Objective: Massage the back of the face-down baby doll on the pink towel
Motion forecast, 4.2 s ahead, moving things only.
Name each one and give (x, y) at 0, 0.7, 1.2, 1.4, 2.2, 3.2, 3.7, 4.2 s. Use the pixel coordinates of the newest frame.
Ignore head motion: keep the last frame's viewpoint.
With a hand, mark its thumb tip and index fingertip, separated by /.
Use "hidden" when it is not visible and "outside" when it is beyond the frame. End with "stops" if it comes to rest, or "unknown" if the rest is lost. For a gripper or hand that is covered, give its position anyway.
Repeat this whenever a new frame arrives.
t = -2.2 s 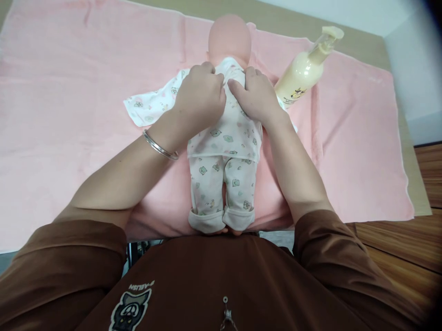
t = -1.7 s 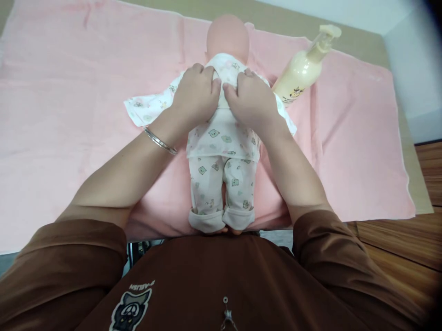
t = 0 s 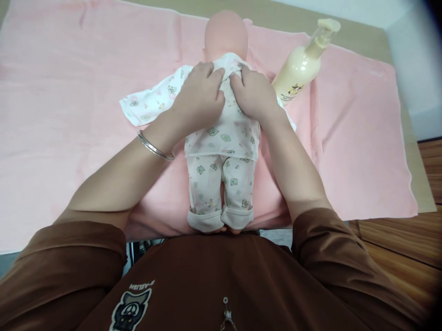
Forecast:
left hand: (220, 94)/(229, 93) (218, 90)/(222, 87) (214, 72)/(220, 77) (221, 78)/(220, 71) (221, 77)/(217, 70) (206, 79)/(210, 71) (205, 80)/(209, 71) (214, 76)/(213, 67)
right hand: (235, 70)/(237, 77) (233, 73)/(234, 81) (226, 85)/(229, 86) (228, 79)/(234, 80) (225, 77)/(236, 77) (233, 80)/(229, 49) (233, 85)/(229, 52) (229, 87)/(224, 61)

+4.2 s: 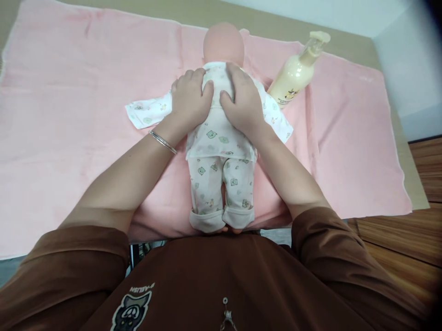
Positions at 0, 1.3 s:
baby doll in white patterned pajamas: (222, 129) (230, 135)
left hand: (214, 82)/(213, 74) outside/(313, 5)
right hand: (229, 92)/(223, 68) (312, 31)/(305, 2)

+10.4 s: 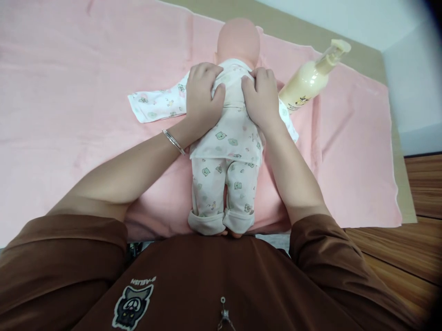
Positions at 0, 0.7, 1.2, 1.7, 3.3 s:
left hand: (218, 89)/(228, 78) (223, 88)/(231, 72) (224, 88)/(231, 71) (233, 103)/(238, 83) (219, 88)/(225, 80)
right hand: (248, 77)/(247, 78) (240, 89)/(246, 79) (239, 92)/(248, 73) unknown

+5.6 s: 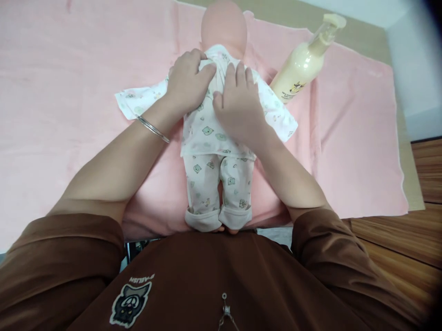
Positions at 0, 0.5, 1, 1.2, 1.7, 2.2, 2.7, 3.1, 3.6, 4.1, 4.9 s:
left hand: (207, 68)/(212, 60) (210, 85)/(219, 81) (214, 70)/(214, 62) (214, 71)/(214, 63) (214, 70)/(215, 63) (214, 70)/(217, 62) (214, 71)/(217, 70) (207, 73)/(207, 70) (207, 74)/(208, 71) (208, 75)/(209, 69) (217, 69)/(211, 65)
right hand: (224, 90)/(229, 66) (230, 75)/(230, 55) (227, 71)/(229, 69) (229, 70)/(234, 71) (230, 71)/(234, 69) (230, 71)/(234, 68) (228, 71)/(233, 70) (229, 71)/(232, 69) (228, 73)/(232, 70) (230, 71)/(232, 68) (229, 71)/(236, 78)

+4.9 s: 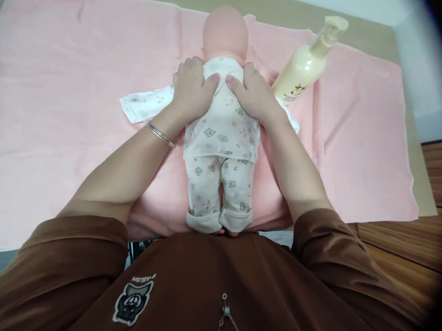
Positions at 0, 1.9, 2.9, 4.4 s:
right hand: (230, 75)/(237, 81) (227, 87)/(223, 82) (228, 74)/(234, 82) (225, 90)/(223, 95)

